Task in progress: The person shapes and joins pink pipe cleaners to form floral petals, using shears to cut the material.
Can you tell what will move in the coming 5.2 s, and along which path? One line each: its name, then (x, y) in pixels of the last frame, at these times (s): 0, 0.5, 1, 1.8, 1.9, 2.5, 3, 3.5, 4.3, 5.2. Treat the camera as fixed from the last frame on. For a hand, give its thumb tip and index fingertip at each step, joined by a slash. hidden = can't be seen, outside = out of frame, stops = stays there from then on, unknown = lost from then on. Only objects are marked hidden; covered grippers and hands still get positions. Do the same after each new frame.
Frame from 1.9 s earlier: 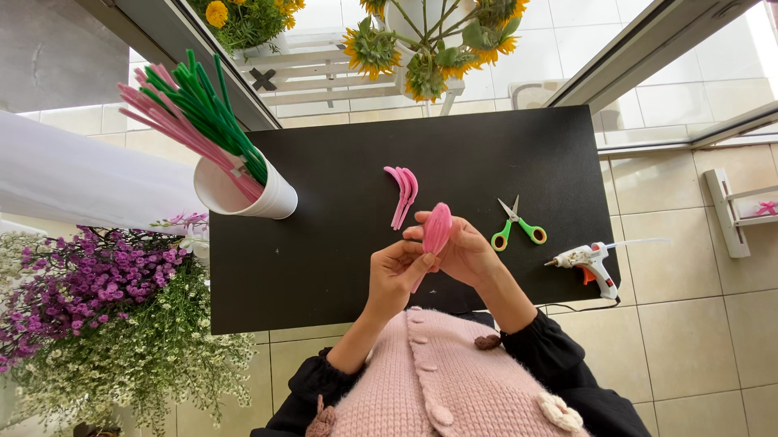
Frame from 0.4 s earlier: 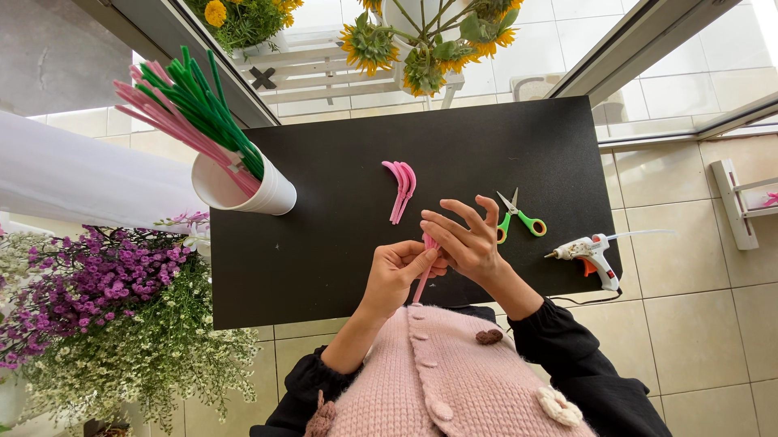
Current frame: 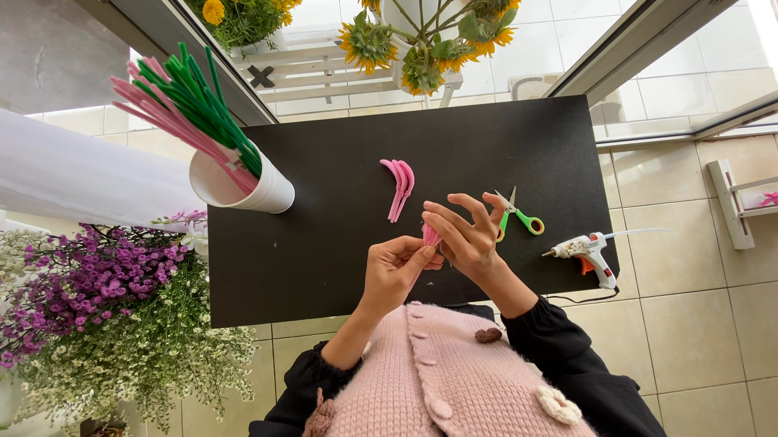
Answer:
pink pipe cleaner petal: (430, 235) (437, 232) (446, 251) (430, 233) (429, 234) (426, 227) (433, 223) (423, 219) (419, 220) (433, 215)
left hand: (435, 247)/(437, 249) (437, 254)/(439, 257) (447, 278)/(447, 281) (431, 246)/(436, 254) (431, 247)/(436, 254) (429, 242)/(433, 248) (430, 246)/(433, 250) (424, 246)/(426, 251) (426, 246)/(426, 246) (428, 235)/(423, 231)
right hand: (441, 231)/(426, 217) (435, 213)/(429, 205) (496, 156)/(487, 155) (432, 241)/(421, 222) (433, 231)/(424, 217) (433, 218)/(417, 208) (432, 200)/(425, 190) (463, 168)/(459, 171) (421, 214)/(426, 232) (416, 227)/(420, 206)

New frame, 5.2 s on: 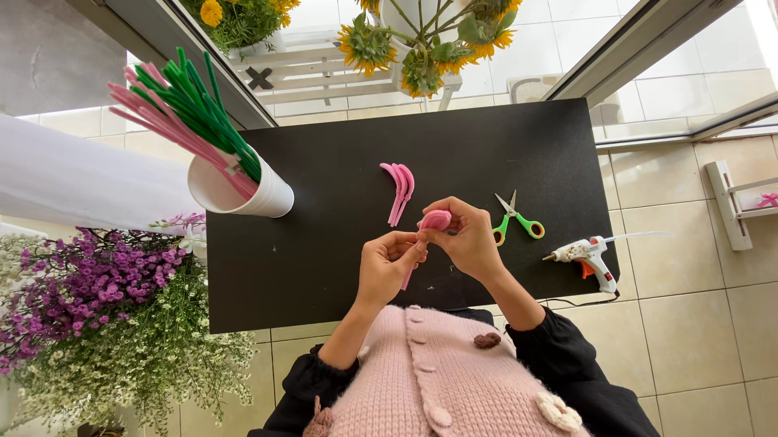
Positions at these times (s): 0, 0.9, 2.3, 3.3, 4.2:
pink pipe cleaner petal: (433, 223) (431, 240) (429, 225) (427, 237) (430, 236)
left hand: (427, 243)/(423, 239) (430, 251)/(432, 253) (432, 239)/(436, 247) (428, 249)/(431, 258) (434, 248)/(434, 256)
right hand: (416, 235)/(420, 214) (430, 233)/(442, 232) (431, 202)/(424, 205) (426, 218)/(420, 222) (421, 223)/(418, 217)

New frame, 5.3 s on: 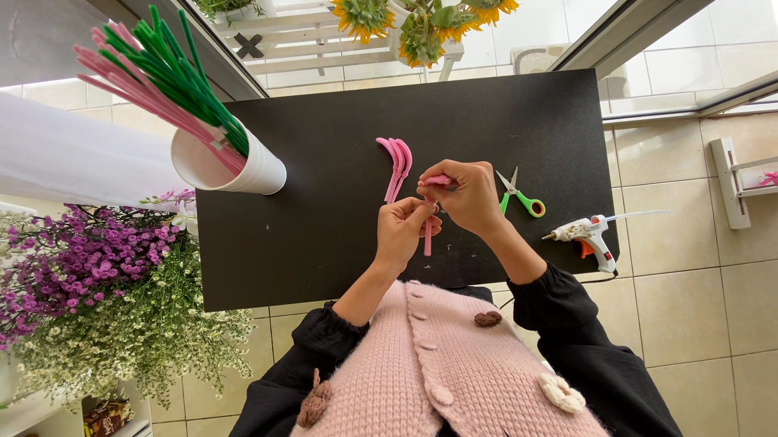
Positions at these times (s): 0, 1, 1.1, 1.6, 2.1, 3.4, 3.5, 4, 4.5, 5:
pink pipe cleaner petal: (433, 194) (423, 181) (421, 178) (421, 180) (423, 194) (425, 204) (429, 200) (427, 188) (421, 192) (418, 189)
left hand: (433, 205)/(435, 210) (424, 197)/(428, 204) (424, 195)/(428, 202) (424, 202)/(428, 208) (430, 214)/(431, 219) (432, 220)/(433, 226) (432, 219)/(435, 223) (426, 208)/(430, 215) stops
right hand: (422, 184)/(421, 182) (414, 184)/(418, 173) (415, 177)/(418, 170) (414, 200)/(413, 161) (420, 182)/(417, 176) (417, 180)/(410, 186) (429, 165)/(411, 168) (415, 202)/(416, 179) (420, 175)/(413, 173) (450, 147)/(428, 157)

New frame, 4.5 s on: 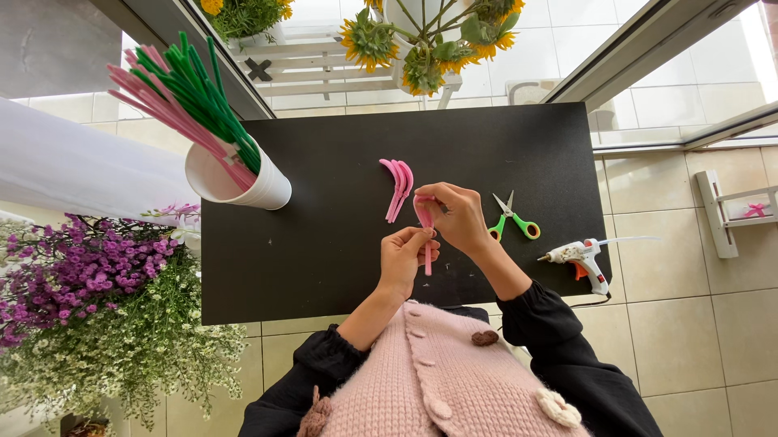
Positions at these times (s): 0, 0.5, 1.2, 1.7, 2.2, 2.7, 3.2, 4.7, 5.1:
pink pipe cleaner petal: (423, 212) (420, 210) (420, 201) (421, 205) (420, 204) (419, 198) (421, 202) (417, 217) (433, 230)
left hand: (431, 230)/(434, 234) (425, 228)/(430, 233) (421, 221)/(426, 227) (427, 223)/(430, 230) (422, 223)/(424, 229) (421, 218)/(423, 225) (425, 222)/(427, 227) (418, 239)/(424, 247) (420, 243)/(421, 258)
right hand: (423, 197)/(416, 194) (452, 171)/(431, 179) (432, 184)/(421, 189) (422, 196)/(425, 196) (433, 193)/(425, 198) (424, 210)/(425, 204) (418, 201)/(429, 185) (446, 195)/(445, 193) (438, 211)/(431, 218)

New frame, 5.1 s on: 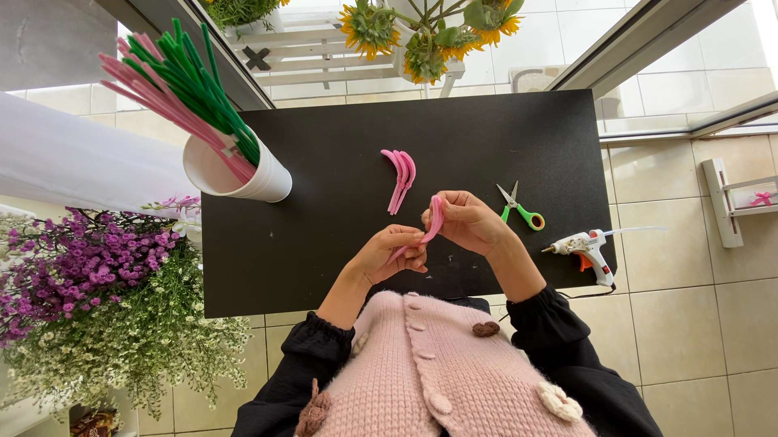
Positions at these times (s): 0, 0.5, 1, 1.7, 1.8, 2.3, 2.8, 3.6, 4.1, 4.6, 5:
pink pipe cleaner petal: (435, 220) (443, 225) (418, 188) (427, 195) (428, 193) (433, 198) (431, 199) (427, 210) (434, 201) (428, 193) (429, 200)
left hand: (422, 233)/(423, 249) (433, 242)/(434, 254) (418, 205)/(425, 212) (430, 214)/(435, 224) (429, 213)/(433, 221) (429, 207)/(433, 225) (428, 212)/(431, 217) (426, 219)/(427, 218) (432, 223)/(433, 222) (431, 221)/(424, 224) (435, 219)/(429, 214)
right hand: (440, 201)/(433, 208) (436, 202)/(433, 213) (415, 198)/(415, 190) (432, 180)/(436, 173) (443, 173)/(441, 168) (417, 205)/(420, 194) (438, 184)/(440, 187) (428, 203)/(418, 193) (423, 178)/(422, 173) (440, 191)/(446, 181) (420, 202)/(429, 196)

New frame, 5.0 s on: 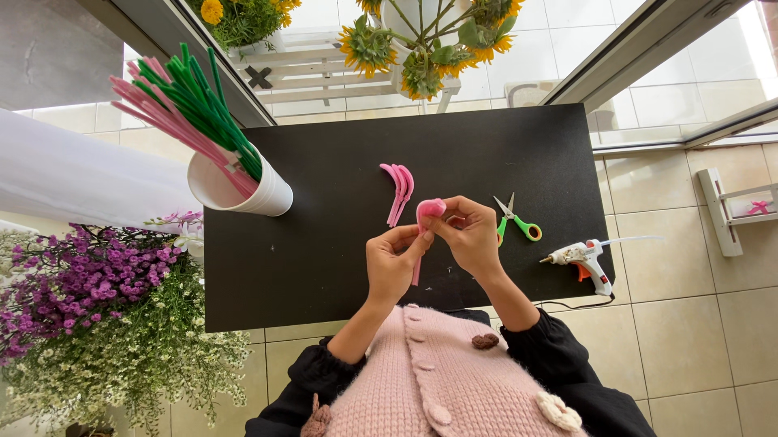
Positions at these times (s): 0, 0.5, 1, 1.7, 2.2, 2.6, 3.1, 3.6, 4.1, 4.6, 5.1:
pink pipe cleaner petal: (428, 214) (428, 214) (429, 216) (425, 224) (432, 194) (427, 188) (418, 182) stops
left hand: (434, 232)/(429, 228) (431, 233)/(428, 237) (431, 234)/(429, 237) (421, 239)/(426, 241) (421, 218)/(420, 214) (419, 209)/(416, 208) (398, 207)/(395, 202) (395, 206)/(389, 203) (168, 169)/(162, 176) (212, 165)/(200, 165) (209, 151)/(197, 133)
right hand: (419, 216)/(428, 210) (441, 187)/(439, 187) (427, 202)/(433, 196) (423, 208)/(416, 204) (423, 190)/(431, 181) (425, 188)/(430, 181) (417, 194)/(424, 182) (419, 197)/(426, 185) (457, 202)/(460, 198) (458, 209)/(459, 205) (458, 212)/(459, 209)

